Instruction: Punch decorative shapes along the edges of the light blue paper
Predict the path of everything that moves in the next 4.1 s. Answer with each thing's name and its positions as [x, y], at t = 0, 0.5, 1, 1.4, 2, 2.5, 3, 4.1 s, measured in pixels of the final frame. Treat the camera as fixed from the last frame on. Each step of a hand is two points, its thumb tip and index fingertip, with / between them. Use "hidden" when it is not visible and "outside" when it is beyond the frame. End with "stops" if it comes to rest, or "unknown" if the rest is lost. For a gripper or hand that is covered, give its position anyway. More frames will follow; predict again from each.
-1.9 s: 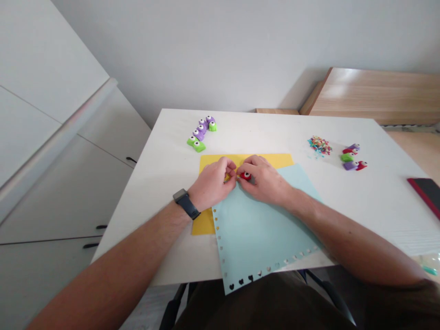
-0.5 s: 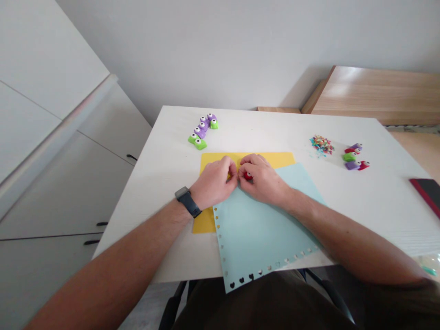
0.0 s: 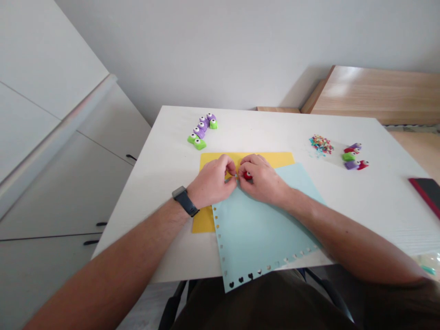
left hand: [233, 177]/[234, 172] [234, 177]/[234, 173] [233, 177]/[233, 173] [236, 169]/[231, 166] [241, 172]/[233, 167] [236, 171]/[231, 168] [236, 176]/[231, 171] [235, 186]/[233, 178]
right hand: [243, 177]/[241, 179] [243, 177]/[241, 178] [243, 177]/[241, 179] [245, 175]/[237, 167] [250, 168]/[246, 169] [321, 146]/[317, 147] [302, 151]/[299, 153] [248, 181]/[242, 176]

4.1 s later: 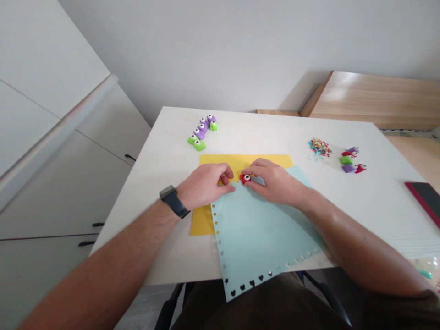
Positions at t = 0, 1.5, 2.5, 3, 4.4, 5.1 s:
left hand: [234, 188]/[232, 180] [235, 180]/[234, 178] [244, 183]/[247, 167] [243, 183]/[249, 173] [246, 185]/[250, 170] [244, 185]/[243, 164]
right hand: [247, 183]/[241, 178] [250, 172]/[247, 169] [245, 173]/[255, 176] [246, 172]/[258, 177] [246, 173]/[260, 179] [250, 179]/[245, 175]

